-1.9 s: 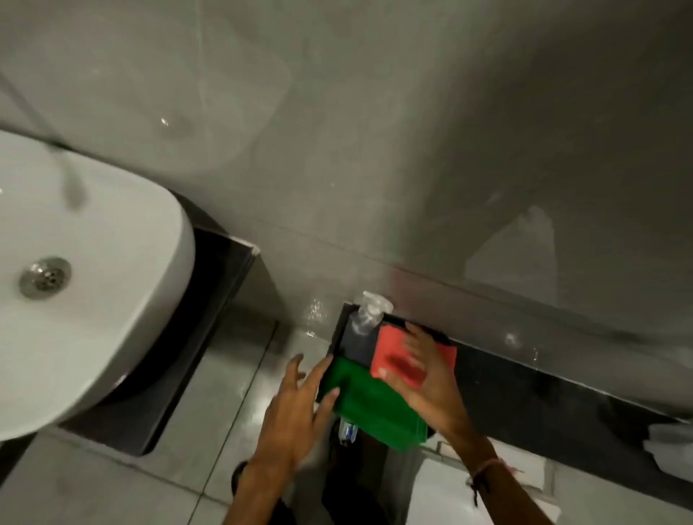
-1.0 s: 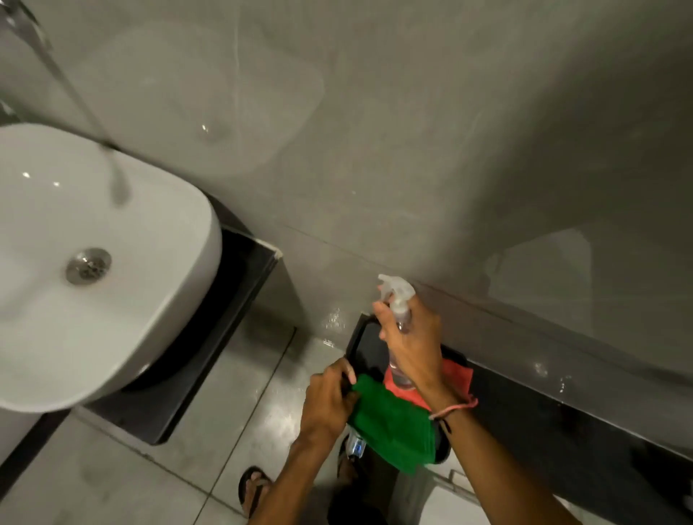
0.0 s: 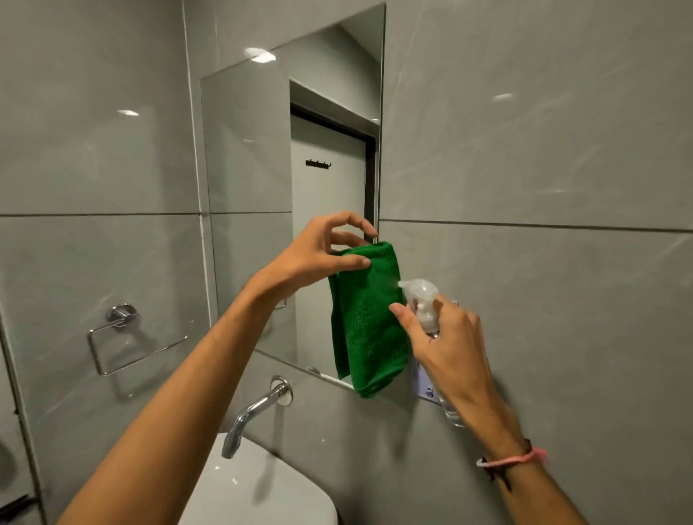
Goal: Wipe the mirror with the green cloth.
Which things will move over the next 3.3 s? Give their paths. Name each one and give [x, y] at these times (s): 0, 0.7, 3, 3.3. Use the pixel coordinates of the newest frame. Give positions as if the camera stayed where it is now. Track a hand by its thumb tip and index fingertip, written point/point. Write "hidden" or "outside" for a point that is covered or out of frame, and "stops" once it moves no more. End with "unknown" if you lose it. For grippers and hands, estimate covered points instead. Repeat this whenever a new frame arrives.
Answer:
green cloth: [368, 318] [387, 379] [363, 61] [329, 75]
clear spray bottle: [435, 349] outside hidden hidden
left hand: [369, 262]/[371, 239] [388, 324]/[389, 294] [364, 7]/outside [337, 43]/outside
right hand: [395, 303]/[401, 304] [441, 488]/[442, 478] [406, 93]/[415, 53] [393, 103]/[402, 46]

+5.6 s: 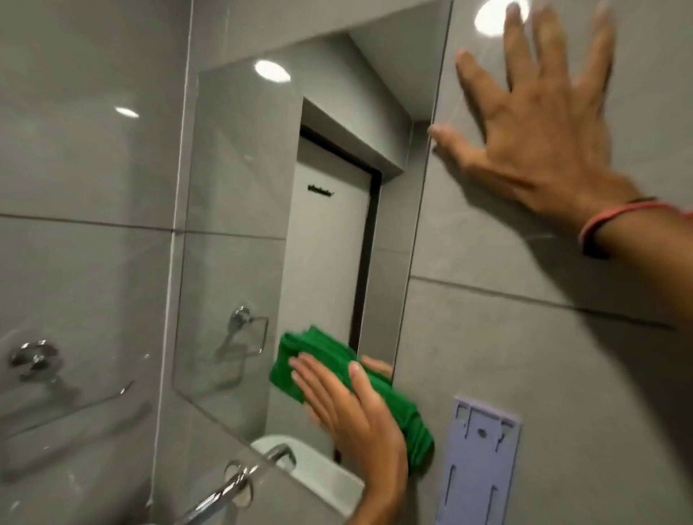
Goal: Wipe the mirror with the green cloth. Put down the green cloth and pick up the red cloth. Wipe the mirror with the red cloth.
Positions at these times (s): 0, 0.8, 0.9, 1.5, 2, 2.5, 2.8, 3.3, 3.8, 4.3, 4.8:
green cloth: [352, 384] [499, 95] [513, 80] outside outside outside outside outside hidden hidden hidden
red cloth: hidden hidden hidden outside outside outside outside outside [348, 482] [413, 53] [289, 89]
left hand: [347, 363]/[299, 356] [513, 77]/[472, 14] [520, 86]/[446, 23] outside outside outside outside outside [258, 418]/[350, 353] [447, 31]/outside [292, 72]/[286, 30]
right hand: [438, 122]/[468, 47] outside outside outside unknown

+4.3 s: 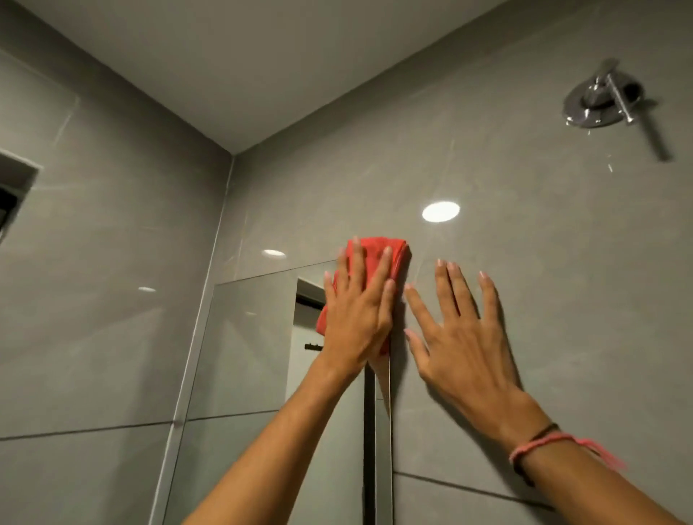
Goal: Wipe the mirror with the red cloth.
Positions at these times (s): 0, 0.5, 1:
red cloth: [368, 284] [283, 297] [204, 444]
left hand: [385, 279]/[373, 241] [285, 292]/[281, 265] [200, 441]/[186, 421]

